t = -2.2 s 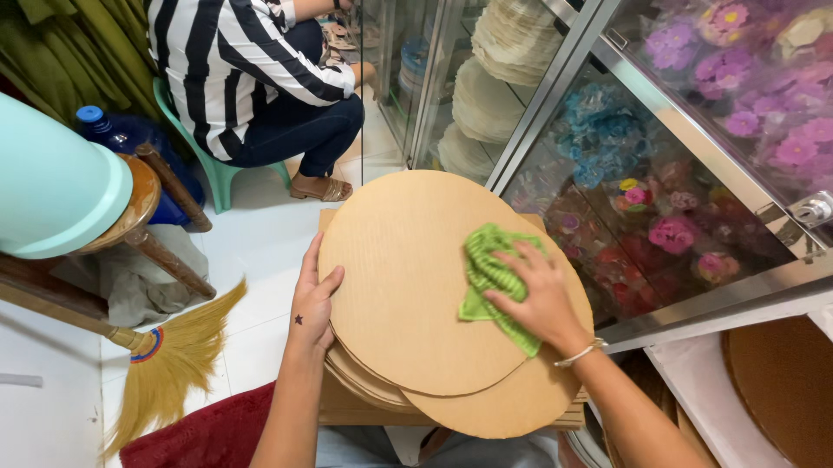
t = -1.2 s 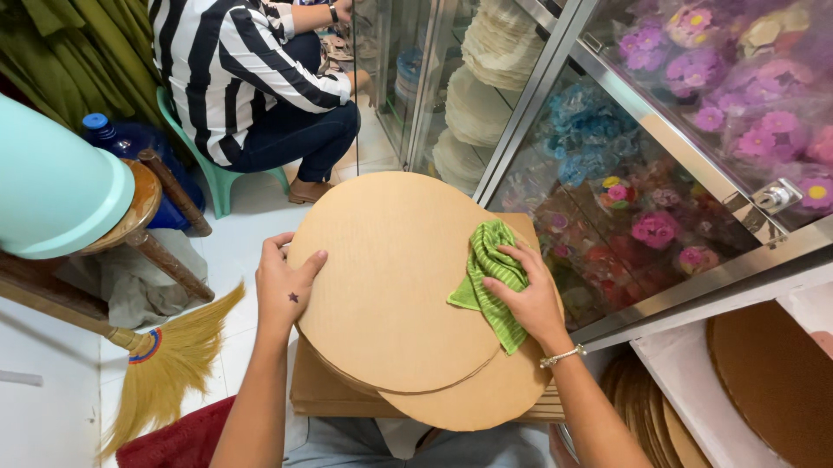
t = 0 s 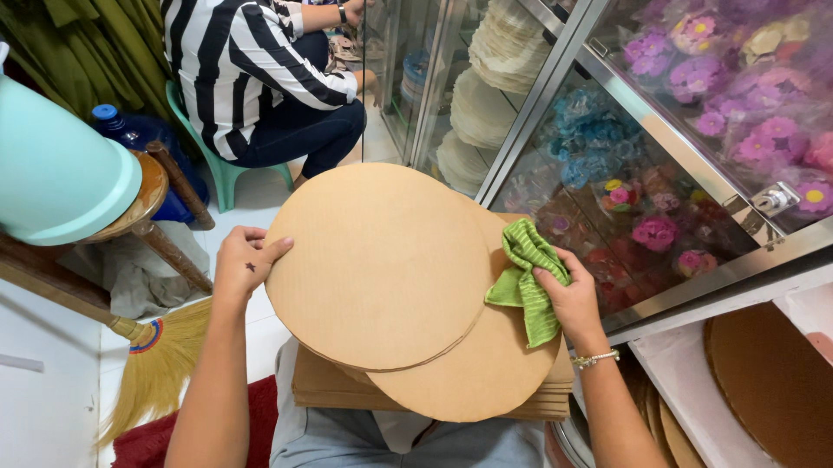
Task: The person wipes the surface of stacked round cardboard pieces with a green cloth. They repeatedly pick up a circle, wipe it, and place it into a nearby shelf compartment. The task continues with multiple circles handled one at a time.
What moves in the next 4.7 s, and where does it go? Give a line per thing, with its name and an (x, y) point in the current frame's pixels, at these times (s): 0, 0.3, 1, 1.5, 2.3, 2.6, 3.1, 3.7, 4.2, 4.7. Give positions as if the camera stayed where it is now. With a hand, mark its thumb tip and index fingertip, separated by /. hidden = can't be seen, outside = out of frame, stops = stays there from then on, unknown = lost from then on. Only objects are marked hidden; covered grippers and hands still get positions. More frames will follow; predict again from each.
green striped cloth: (528, 277) (532, 274) (565, 255) (442, 227) (395, 267) (456, 326) (679, 226) (461, 260) (360, 269) (445, 242)
round cardboard piece: (375, 266) (371, 265) (376, 260) (430, 290) (434, 284) (434, 276) (443, 210) (394, 312) (419, 317) (413, 312)
left hand: (290, 241)/(264, 238) (284, 242)/(260, 240) (262, 244)/(273, 239) (352, 274)/(351, 257) (336, 260)/(340, 242) (341, 261)/(349, 240) (334, 287)/(324, 274) (292, 265)/(326, 251) (317, 263)/(344, 258) (315, 267)/(343, 263)
right hand: (536, 271)/(545, 248) (541, 265)/(550, 244) (583, 249)/(587, 240) (421, 224)/(430, 197) (379, 286)/(376, 255) (448, 367)/(440, 330) (707, 232)/(718, 222) (461, 259)/(465, 235) (327, 315)/(328, 264) (435, 248)/(436, 226)

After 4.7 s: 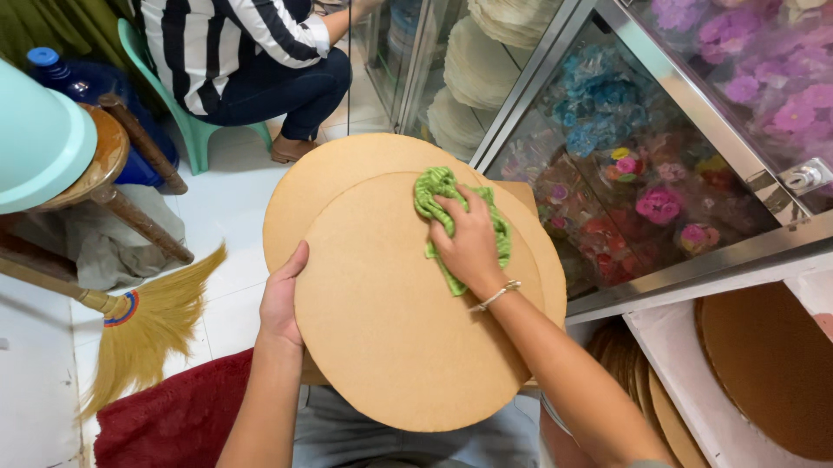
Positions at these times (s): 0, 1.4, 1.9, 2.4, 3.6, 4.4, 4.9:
green striped cloth: (453, 221) (531, 245) (531, 245) (531, 245) (487, 273) (409, 233) (335, 206)
round cardboard piece: (419, 302) (342, 299) (713, 356) (790, 368) (777, 343) stops
round cardboard piece: (325, 175) (325, 175) (325, 175) (325, 175) (374, 240) (407, 239) (417, 243)
left hand: (301, 244)/(332, 238) (136, 345)/(199, 314) (416, 289)/(385, 241) (420, 294)/(395, 251) (301, 245)/(248, 221) (327, 261)/(296, 225) (333, 262)/(304, 226)
right hand: (434, 222)/(435, 197) (592, 286)/(512, 251) unknown

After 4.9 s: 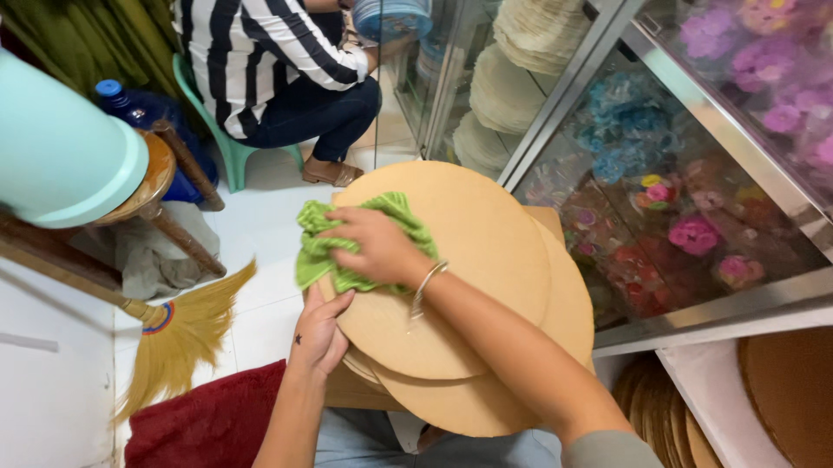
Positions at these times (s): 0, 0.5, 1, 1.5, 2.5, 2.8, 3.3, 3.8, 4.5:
green striped cloth: (354, 241) (409, 210) (510, 238) (386, 332) (647, 378) (504, 344) (446, 232) (394, 254) (426, 257)
round cardboard piece: (437, 270) (429, 268) (428, 272) (422, 267) (463, 358) (473, 363) (452, 288) (448, 271) (443, 274)
left hand: (354, 288)/(328, 252) (312, 265)/(334, 252) (339, 285)/(332, 250) (320, 272)/(340, 258) (348, 324)/(372, 321) (382, 319)/(374, 277) (353, 273)/(341, 240) (355, 271)/(333, 236) (339, 277)/(331, 249)
right hand: (334, 253)/(319, 237) (385, 211)/(386, 196) (498, 235)/(496, 220) (369, 369)/(355, 340) (689, 361)/(658, 325) (487, 331)/(490, 316) (426, 226)/(431, 205) (377, 265)/(365, 247) (392, 267)/(398, 241)

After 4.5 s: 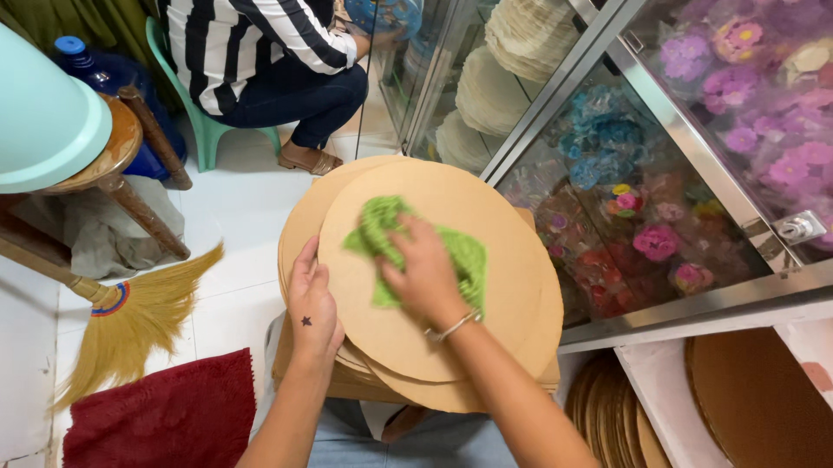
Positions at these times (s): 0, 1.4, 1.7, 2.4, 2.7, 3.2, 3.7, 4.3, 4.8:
green striped cloth: (416, 254) (517, 277) (517, 277) (517, 277) (517, 277) (517, 277) (517, 277) (434, 290) (463, 207)
round cardboard piece: (429, 272) hidden hidden hidden (763, 396) (764, 401) (768, 387) stops
round cardboard piece: (521, 358) (521, 358) (521, 358) (521, 358) (521, 358) (521, 358) (521, 358) (470, 282) (455, 280)
left hand: (321, 268)/(314, 240) (361, 298)/(368, 273) (382, 299)/(375, 269) (384, 302)/(377, 275) (383, 302)/(376, 275) (382, 301)/(375, 274) (383, 291)/(357, 260) (350, 252)/(317, 221) (347, 253)/(322, 226)

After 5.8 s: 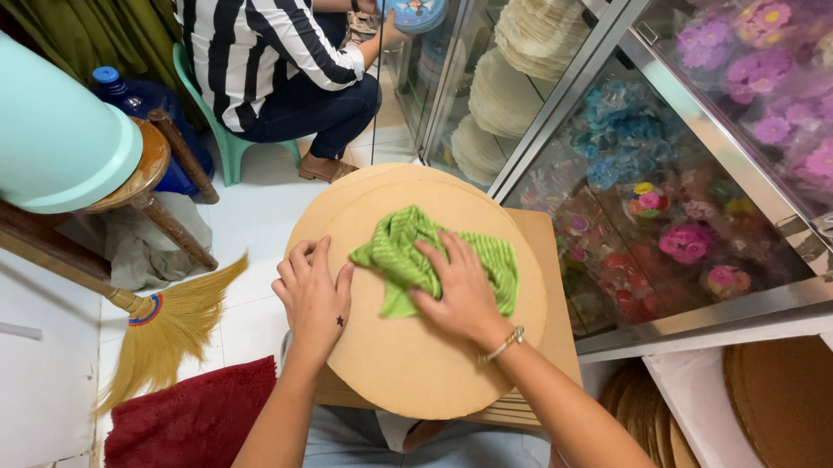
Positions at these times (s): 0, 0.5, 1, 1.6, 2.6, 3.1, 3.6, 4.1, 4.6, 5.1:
green striped cloth: (429, 264) (407, 265) (477, 253) (544, 347) (460, 231) (465, 203) (417, 243) (407, 317) (498, 321) (562, 309)
round cardboard piece: (429, 296) (427, 296) (421, 296) (426, 305) (430, 284) (432, 279) (432, 279) (429, 277) (433, 272) (435, 270)
left hand: (347, 267)/(326, 240) (325, 271)/(321, 243) (325, 272)/(322, 244) (326, 273)/(321, 237) (344, 253)/(335, 225) (347, 256)/(338, 227) (303, 234)/(339, 226) (313, 242)/(334, 221) (338, 259)/(326, 217) (322, 239)/(332, 226)
right hand: (407, 296)/(415, 247) (360, 263)/(349, 230) (437, 236)/(431, 209) (536, 306)/(555, 316) (407, 216)/(406, 196) (422, 181)/(424, 176) (368, 227)/(357, 209) (361, 331)/(330, 323) (486, 332)/(460, 321) (551, 280)/(559, 271)

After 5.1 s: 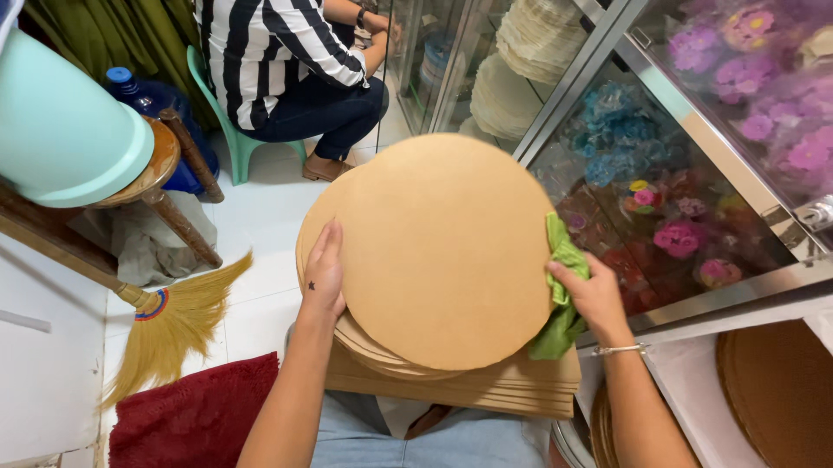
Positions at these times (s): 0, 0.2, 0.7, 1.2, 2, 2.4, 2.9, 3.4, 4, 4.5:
green striped cloth: (562, 286) (638, 248) (530, 337) (478, 208) (402, 231) (485, 200) (496, 261) (438, 308) (506, 243) (415, 263)
round cardboard piece: (444, 252) (487, 217) (443, 264) (441, 264) (433, 244) (437, 245) (446, 264) (453, 264) (451, 252) (447, 250)
left hand: (336, 225)/(344, 215) (314, 229)/(366, 213) (348, 242)/(361, 236) (356, 245)/(352, 222) (336, 224)/(349, 208) (348, 235)/(339, 212) (347, 235)/(343, 213) (354, 239)/(350, 213) (352, 238)/(345, 211) (327, 225)/(343, 212)
right hand: (551, 267)/(558, 259) (616, 249)/(634, 234) (540, 355)/(518, 339) (476, 192)/(472, 156) (347, 231)/(333, 209) (440, 184)/(440, 168) (455, 257)/(455, 229) (382, 331)/(368, 296) (467, 237)/(472, 213) (350, 272)/(338, 250)

